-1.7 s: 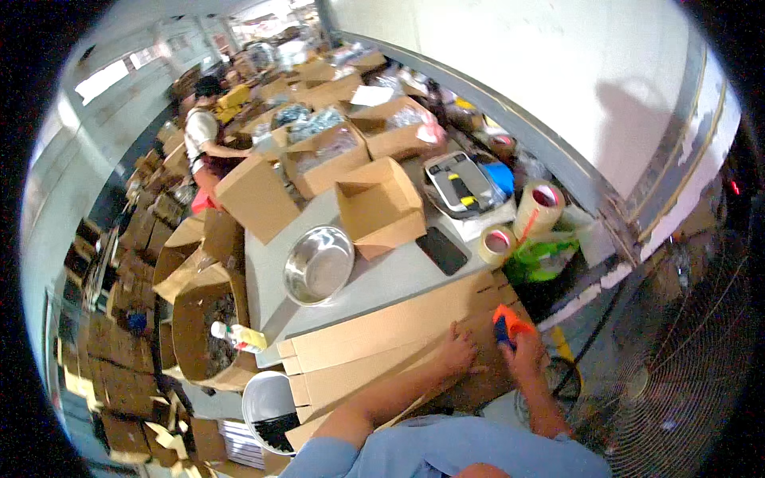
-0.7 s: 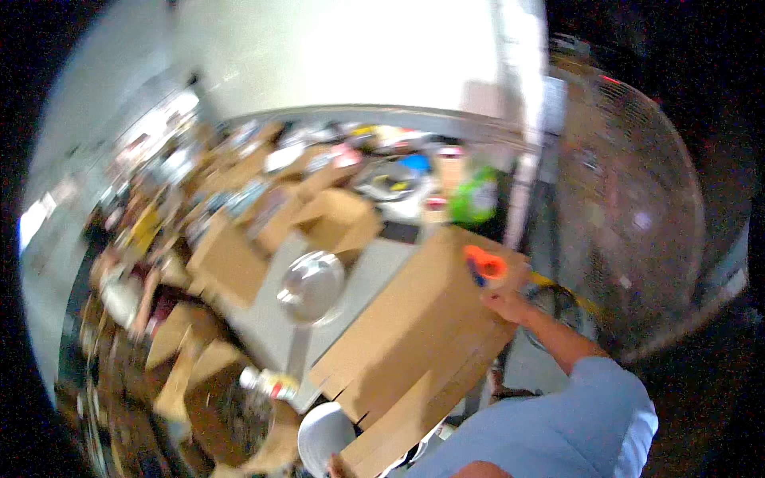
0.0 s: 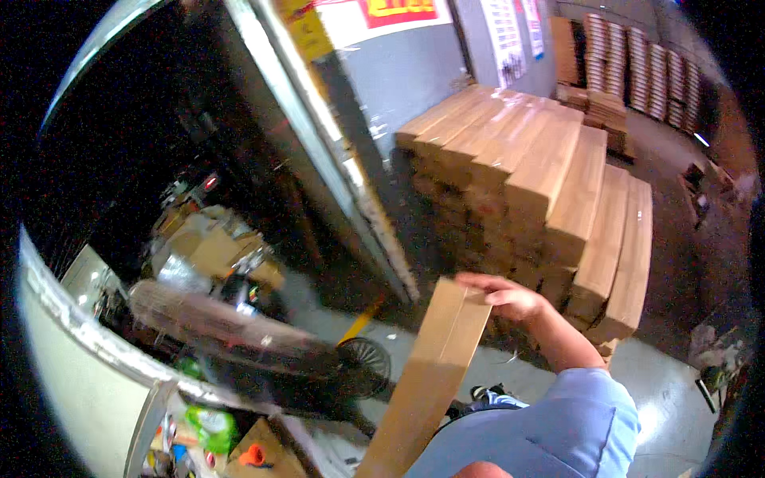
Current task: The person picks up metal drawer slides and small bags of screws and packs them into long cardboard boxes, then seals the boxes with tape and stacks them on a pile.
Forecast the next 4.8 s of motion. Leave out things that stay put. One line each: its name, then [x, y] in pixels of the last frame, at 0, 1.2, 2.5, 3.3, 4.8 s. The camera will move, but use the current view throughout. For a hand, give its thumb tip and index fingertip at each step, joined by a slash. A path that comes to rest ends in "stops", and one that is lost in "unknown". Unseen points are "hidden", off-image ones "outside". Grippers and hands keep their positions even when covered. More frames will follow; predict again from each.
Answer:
long sealed cardboard box: [428, 376] [607, 233] hidden hidden hidden
left hand: [356, 431]/[362, 423] [435, 380]/[428, 385] outside outside outside
right hand: [491, 302]/[460, 277] [601, 163]/[606, 148] outside outside outside

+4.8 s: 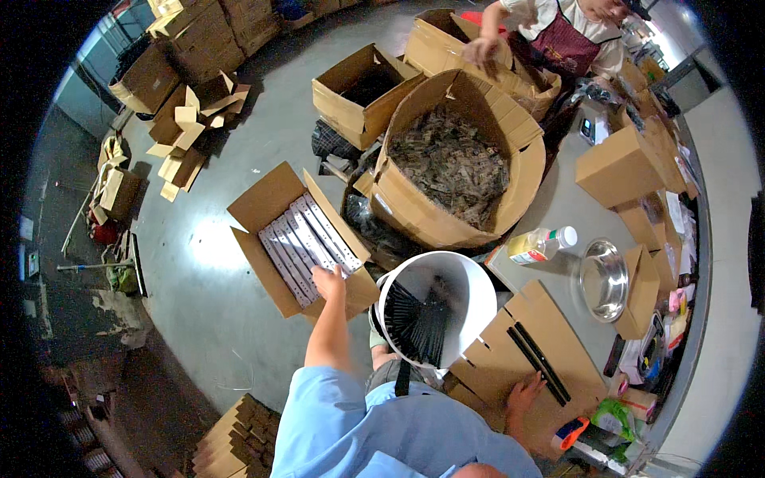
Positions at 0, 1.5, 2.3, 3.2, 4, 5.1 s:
orange and blue tape dispenser: [571, 433] [571, 433] [571, 433] [568, 424] [608, 355] [608, 355]
bunch of black metal rods: [539, 363] [541, 368] [540, 369] [548, 374] [549, 373] [570, 383]
white metal drawer slides: [320, 241] [540, 352] [540, 353] [537, 351] [534, 353] [553, 362]
clear bag of black casters: hidden hidden hidden hidden [598, 280] [578, 263]
left hand: [339, 271]/[329, 275] [493, 332]/[506, 314] [494, 334]/[505, 316] [489, 327]/[502, 312] [486, 332]/[500, 316] [575, 265]/[573, 254]
right hand: [523, 383]/[541, 372] [537, 383]/[560, 381] [537, 385]/[559, 383] [546, 421]/[555, 419] [601, 329]/[609, 322] [614, 297]/[609, 287]

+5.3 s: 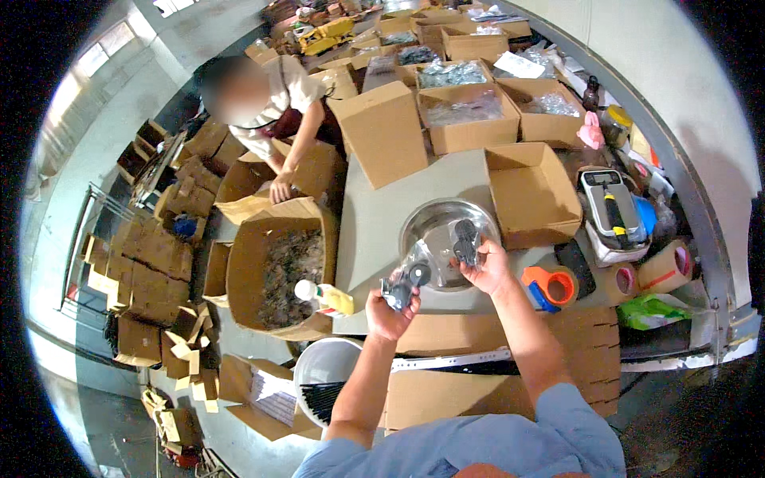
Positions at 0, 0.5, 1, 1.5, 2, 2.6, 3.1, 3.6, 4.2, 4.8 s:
clear bag of black casters: [403, 284] [434, 348] [556, 365] [524, 394] [520, 392] [533, 360] stops
clear bag of black casters: [465, 243] [494, 322] [584, 380] [549, 389] [531, 382] [552, 356] [556, 361] stops
clear bag of black casters: hidden [433, 263] [433, 263] [433, 263] [433, 263] [433, 263] [434, 261] [435, 253] [501, 364] [502, 399]
left hand: [382, 283]/[398, 270] [410, 342]/[435, 333] [529, 371]/[535, 348] [504, 370]/[534, 360] [515, 394]/[521, 383] [469, 377]/[462, 348] [446, 284]/[446, 260] [439, 272]/[431, 246] [488, 369]/[486, 338] [487, 389]/[483, 374]
right hand: [479, 244]/[467, 235] [495, 348]/[507, 301] [571, 394]/[594, 370] [534, 417]/[565, 401] [525, 394]/[531, 365] [558, 351]/[572, 339] outside [579, 398]/[549, 362] [491, 378]/[500, 351] [507, 385]/[511, 370]

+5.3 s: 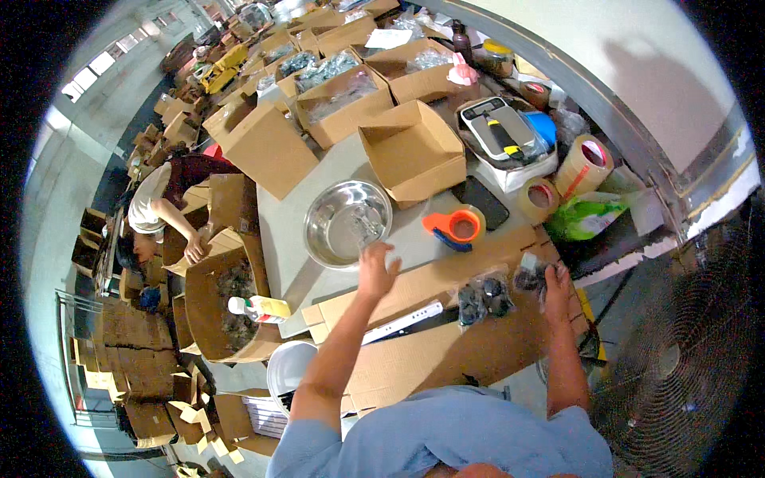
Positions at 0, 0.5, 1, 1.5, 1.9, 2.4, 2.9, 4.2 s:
foldable cardboard box blank: [448, 325] [448, 325] [448, 325] [448, 325] [448, 325] [448, 325] [448, 325] [433, 319]
clear bag of black casters: [531, 276] [512, 287] [523, 290] [508, 290] [518, 288] stops
clear bag of screws: [368, 226] [365, 220] [384, 299] [438, 337] [435, 352] [425, 348] [437, 349] [434, 348]
left hand: [398, 265]/[389, 249] [368, 234]/[365, 227] [376, 303]/[369, 295] [446, 352]/[436, 330] [428, 359]/[436, 345] [439, 381]/[425, 345] [420, 389]/[442, 342] [363, 238]/[367, 229]
right hand: [547, 269]/[549, 267] [522, 285]/[531, 277] [543, 276]/[541, 277] [506, 281]/[517, 261] [452, 363]/[437, 338] [442, 355]/[432, 335] [461, 376]/[446, 339] [468, 362]/[452, 338]

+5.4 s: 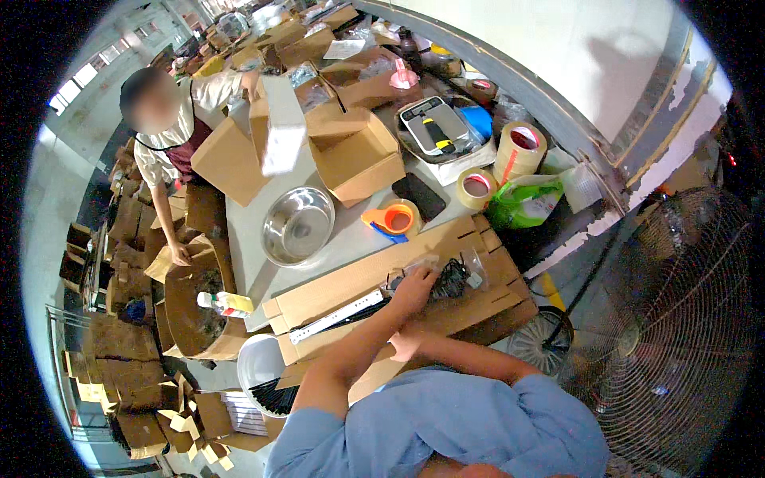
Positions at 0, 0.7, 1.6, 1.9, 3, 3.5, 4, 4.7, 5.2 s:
foldable cardboard box blank: [400, 311] [386, 310] [361, 319] [365, 325] [357, 316] [369, 314] [374, 306] [378, 305] [386, 298]
stainless steel bowl: [298, 226] [298, 226] [323, 276] [319, 293] [303, 228] stops
bunch of small hardware bags: hidden [311, 248] [330, 278] [326, 323] [325, 334] [333, 330] hidden hidden hidden
left hand: [430, 286]/[437, 271] [381, 361]/[388, 329] [385, 346]/[388, 329] [382, 347]/[383, 333] [352, 327]/[353, 309] [376, 374]/[380, 339] [347, 323]/[335, 291] [355, 324]/[346, 297] [364, 342]/[361, 309]
right hand: [391, 356]/[375, 330] [394, 340]/[387, 327] [377, 278]/[375, 270] [378, 281]/[383, 282] [352, 251]/[359, 242] [379, 275]/[375, 255] [397, 312]/[382, 271] [421, 328]/[388, 290] [419, 325]/[403, 277]

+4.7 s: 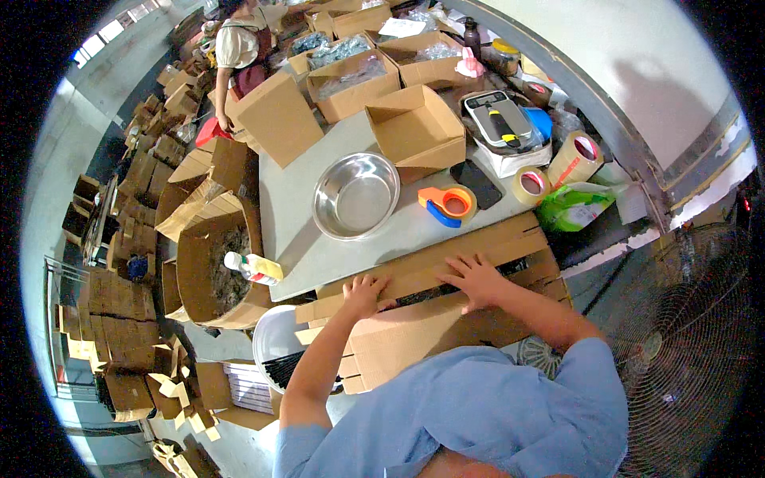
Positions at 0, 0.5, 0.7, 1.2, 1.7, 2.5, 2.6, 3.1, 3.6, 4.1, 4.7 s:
orange and blue tape dispenser: [448, 204] [448, 204] [448, 204] [448, 207] [492, 260] [508, 341] [509, 342] [418, 334] [372, 303] [389, 354] [426, 275]
foldable cardboard box blank: [424, 287] [433, 281] [431, 280] [425, 286] [428, 290] [429, 282] [431, 280] [406, 291] [393, 298] [391, 298] [398, 298]
left hand: [396, 305]/[388, 276] [404, 324]/[405, 289] [413, 323]/[417, 290] [455, 312]/[459, 284] [465, 308]/[471, 283] [490, 292]/[490, 260] [491, 294]/[494, 261] [358, 331]/[357, 306] [360, 327]/[360, 303] [365, 330]/[364, 303] [381, 322]/[372, 298]
right hand: [466, 315]/[440, 273] [463, 312]/[454, 262] [459, 306]/[450, 260] [455, 228]/[445, 208] [476, 242]/[484, 243] [509, 325]/[505, 318] [508, 329]/[504, 320] [414, 318]/[412, 306] [351, 291]/[358, 280] [377, 340]/[386, 332] [383, 301]/[375, 279]

